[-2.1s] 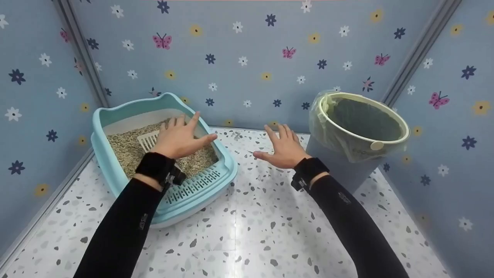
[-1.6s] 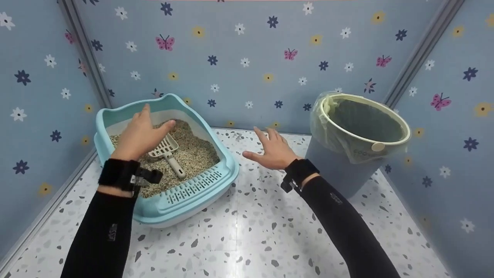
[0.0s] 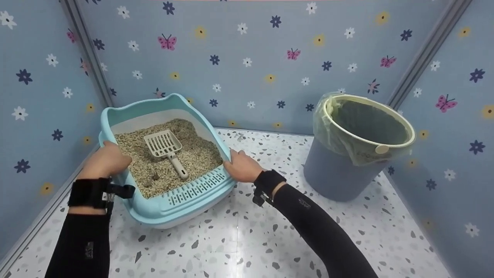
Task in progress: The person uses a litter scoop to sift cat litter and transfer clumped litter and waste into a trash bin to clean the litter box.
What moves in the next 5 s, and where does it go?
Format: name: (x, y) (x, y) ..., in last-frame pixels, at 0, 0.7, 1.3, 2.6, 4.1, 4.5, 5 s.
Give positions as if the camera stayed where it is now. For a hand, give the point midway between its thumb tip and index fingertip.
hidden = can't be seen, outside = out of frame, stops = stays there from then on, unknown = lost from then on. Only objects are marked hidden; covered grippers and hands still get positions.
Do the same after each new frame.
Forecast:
light blue litter box: (167, 161) (202, 163) (207, 163) (225, 168) stops
beige slotted litter scoop: (167, 149) (167, 149) (167, 149) (167, 149) (224, 150) stops
left hand: (109, 146) (156, 142) (162, 145) (177, 143) stops
right hand: (222, 152) (251, 166) (244, 155) (264, 170) (224, 171) (224, 173) (229, 168)

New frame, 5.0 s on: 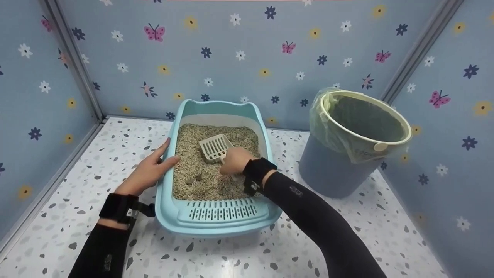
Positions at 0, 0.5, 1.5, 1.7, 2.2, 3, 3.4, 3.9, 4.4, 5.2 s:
beige slotted litter scoop: (218, 150) (219, 152) (239, 187) (237, 186) (229, 188) (220, 190) (213, 186) (212, 182) (206, 177) (204, 172)
brown litter clumps: (194, 179) (194, 179) (194, 179) (194, 179) (194, 179) (198, 174) (194, 170) (196, 169) stops
right hand: (224, 167) (231, 155) (248, 162) (245, 164) (233, 171) (228, 176) (224, 178) (222, 174) (216, 175) (211, 171)

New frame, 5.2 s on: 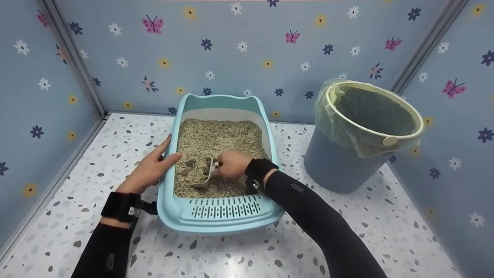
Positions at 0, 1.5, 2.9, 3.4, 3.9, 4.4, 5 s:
beige slotted litter scoop: (202, 173) (199, 168) (203, 143) (205, 139) (213, 142) (225, 140) (245, 149)
brown litter clumps: (196, 165) (195, 162) (204, 138) (209, 142) (216, 145) (231, 144) (251, 154)
right hand: (214, 167) (217, 163) (218, 150) (221, 148) (230, 148) (243, 149) (264, 158)

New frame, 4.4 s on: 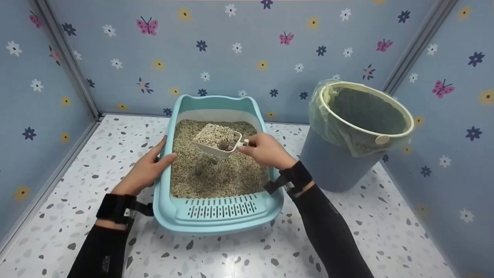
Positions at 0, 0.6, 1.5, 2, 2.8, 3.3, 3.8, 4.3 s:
beige slotted litter scoop: (221, 141) (240, 150) (248, 157) (248, 154) (248, 155) (243, 156) (246, 152) (252, 152)
brown litter clumps: (226, 144) (246, 154) (254, 161) (253, 158) (255, 159) (251, 159) (252, 156) (260, 156)
right hand: (239, 149) (259, 158) (268, 163) (266, 160) (267, 161) (263, 161) (264, 159) (269, 158)

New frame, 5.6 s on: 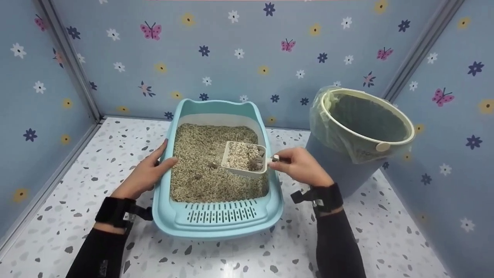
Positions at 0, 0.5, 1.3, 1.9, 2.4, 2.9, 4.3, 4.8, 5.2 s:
beige slotted litter scoop: (248, 158) (253, 162) (242, 163) (254, 163) (244, 163) (241, 165) (251, 168) (254, 170) (255, 164)
brown litter clumps: (255, 163) (260, 166) (249, 167) (260, 166) (250, 167) (248, 168) (257, 171) (261, 172) (261, 167)

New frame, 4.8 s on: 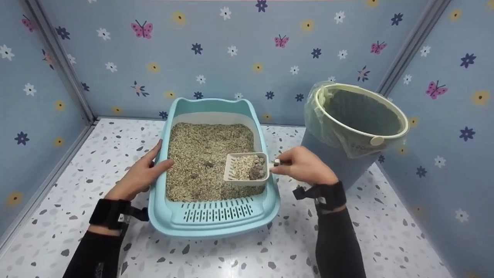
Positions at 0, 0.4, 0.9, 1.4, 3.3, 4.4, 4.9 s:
beige slotted litter scoop: (250, 168) (250, 161) (251, 160) (248, 164) (234, 161) (253, 163) (247, 158)
brown litter clumps: (257, 169) (257, 164) (258, 162) (251, 167) (236, 164) (255, 167) (247, 162)
right hand: (267, 169) (265, 165) (265, 163) (262, 165) (256, 162) (265, 164) (264, 162)

